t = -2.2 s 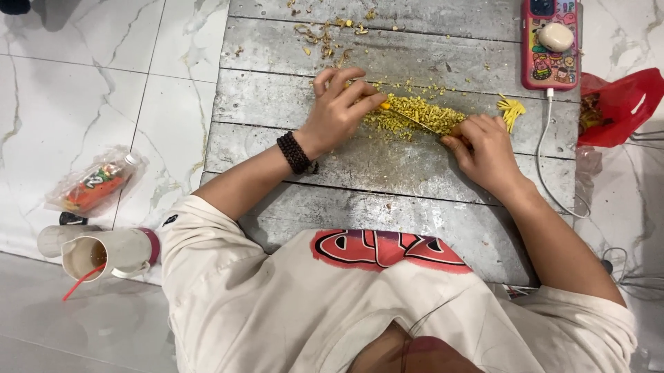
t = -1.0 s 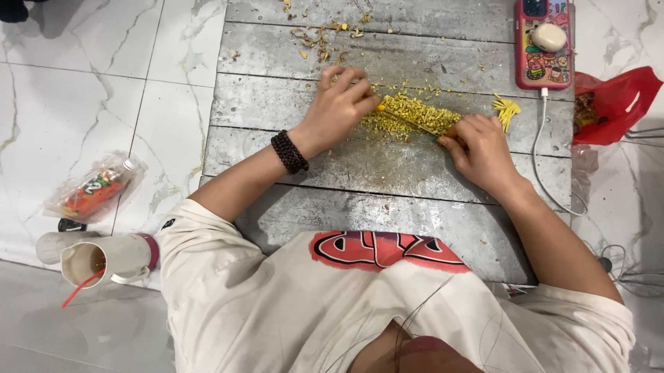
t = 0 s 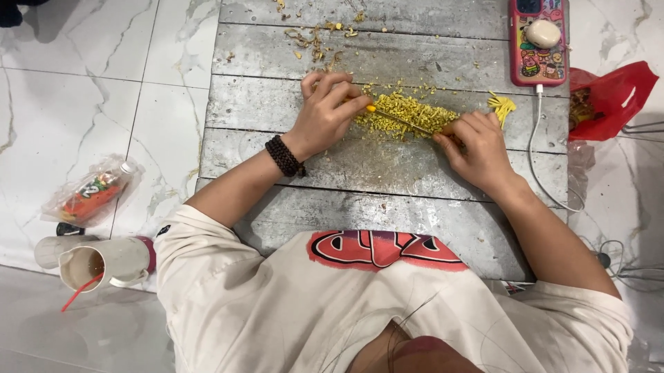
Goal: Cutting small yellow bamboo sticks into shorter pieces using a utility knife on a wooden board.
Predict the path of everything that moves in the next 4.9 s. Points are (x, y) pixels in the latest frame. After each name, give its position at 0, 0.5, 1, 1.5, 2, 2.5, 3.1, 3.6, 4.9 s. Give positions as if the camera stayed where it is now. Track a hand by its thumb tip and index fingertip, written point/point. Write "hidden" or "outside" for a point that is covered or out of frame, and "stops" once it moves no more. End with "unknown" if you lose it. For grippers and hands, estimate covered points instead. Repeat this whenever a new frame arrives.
yellow-handled knife: (378, 111) (380, 116) (381, 114) (379, 116) (380, 118) (383, 122) (385, 138) (387, 127) (380, 118)
left hand: (367, 105)/(367, 102) (369, 107)/(369, 108) (368, 104)/(371, 106) (369, 106)/(374, 106) (365, 107)/(368, 110) (369, 114)/(365, 115) (369, 136)/(369, 134) (373, 121)/(373, 120) (403, 124)/(400, 128)

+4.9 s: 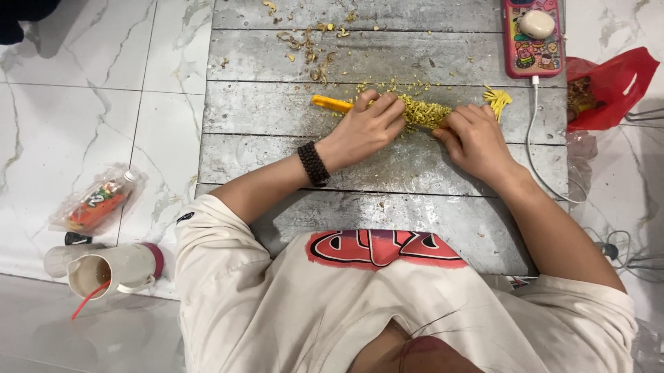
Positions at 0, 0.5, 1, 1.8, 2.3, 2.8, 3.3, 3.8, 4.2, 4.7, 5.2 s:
left hand: (399, 117)/(396, 121) (301, 51)/(337, 10) (359, 102)/(363, 102) (361, 111)/(366, 111) (359, 105)/(372, 96) (374, 102)/(375, 96) (365, 109)/(371, 106) (376, 105)/(378, 98) (367, 114)/(373, 105) stops
right hand: (434, 133)/(446, 130) (437, 131)/(446, 131) (432, 134)/(443, 131) (434, 133)/(445, 132) (442, 105)/(446, 69) (447, 111)/(447, 73) (447, 105)/(449, 70) stops

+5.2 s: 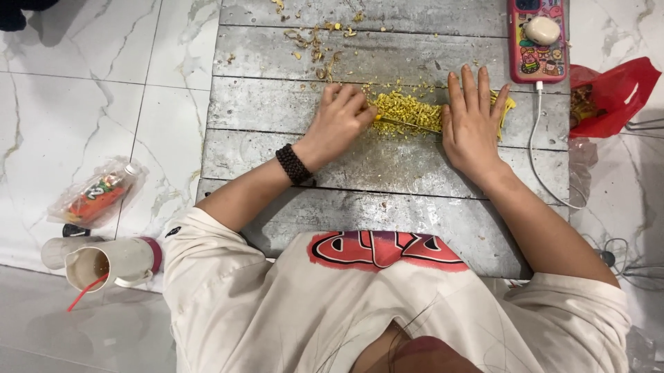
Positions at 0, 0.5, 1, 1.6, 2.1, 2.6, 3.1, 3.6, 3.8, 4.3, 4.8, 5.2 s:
yellow-handled knife: (383, 119) (387, 122) (388, 115) (386, 118) (386, 120) (387, 117) (388, 113) (390, 116) (390, 119) (388, 101) (389, 106) (390, 108)
left hand: (366, 120)/(374, 107) (365, 125)/(374, 111) (373, 113)/(379, 102) (371, 116)/(374, 107) (371, 118)/(373, 108) (369, 117)/(374, 102) (376, 107)/(373, 107) (378, 104)/(376, 105) (377, 112)/(377, 112) (370, 99)/(375, 94) (368, 99)/(376, 99) (373, 105)/(375, 102)
right hand: (446, 108)/(454, 74) (447, 110)/(452, 76) (446, 111)/(450, 77) (445, 109)/(449, 77) (450, 110)/(451, 76) (450, 112)/(451, 77) (450, 107)/(448, 80) (452, 107)/(450, 79) (450, 108)/(451, 81) (461, 103)/(466, 105) (454, 107)/(458, 107) (457, 108)/(460, 104)

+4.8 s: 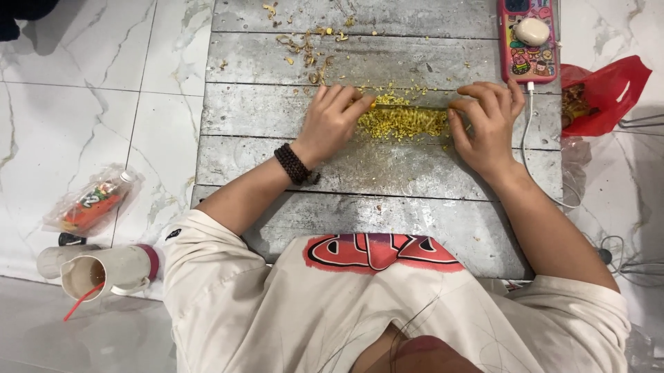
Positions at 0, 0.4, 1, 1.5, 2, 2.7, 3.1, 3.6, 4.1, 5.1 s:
yellow-handled knife: (384, 107) (385, 108) (375, 123) (366, 123) (366, 122) (371, 124) (373, 129) (375, 124) (374, 123) (382, 127)
left hand: (363, 100)/(371, 100) (368, 106)/(370, 104) (356, 150)/(371, 126) (347, 148)/(363, 125) (350, 147)/(365, 120) (356, 151)/(370, 122) (354, 158)/(373, 125) (357, 154)/(376, 120) (356, 148)/(377, 115) (359, 143)/(385, 113)
right hand: (448, 107)/(452, 107) (451, 108)/(453, 104) (440, 118)/(440, 113) (444, 113)/(443, 109) (445, 112)/(443, 109) (445, 113)/(444, 108) (451, 110)/(447, 106) (451, 110)/(446, 106) (468, 101)/(465, 95) (543, 82)/(542, 92)

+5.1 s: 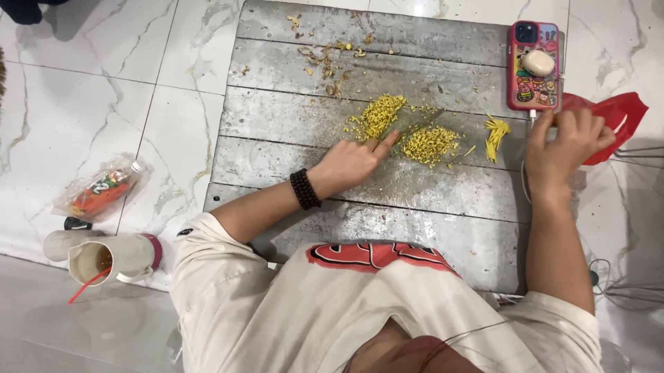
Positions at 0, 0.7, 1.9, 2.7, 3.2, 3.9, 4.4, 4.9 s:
yellow-handled knife: (392, 140) (392, 148) (394, 156) (398, 151) (400, 146) stops
left hand: (368, 154)/(396, 127) (371, 161)/(386, 140) (387, 155)/(392, 149) (385, 148)/(394, 139) (389, 142)/(394, 135) stops
right hand: (548, 109)/(547, 119) (558, 115)/(557, 124) (461, 139)/(468, 141) (448, 116)/(457, 95) (448, 116)/(456, 89) (451, 119)/(458, 94) stops

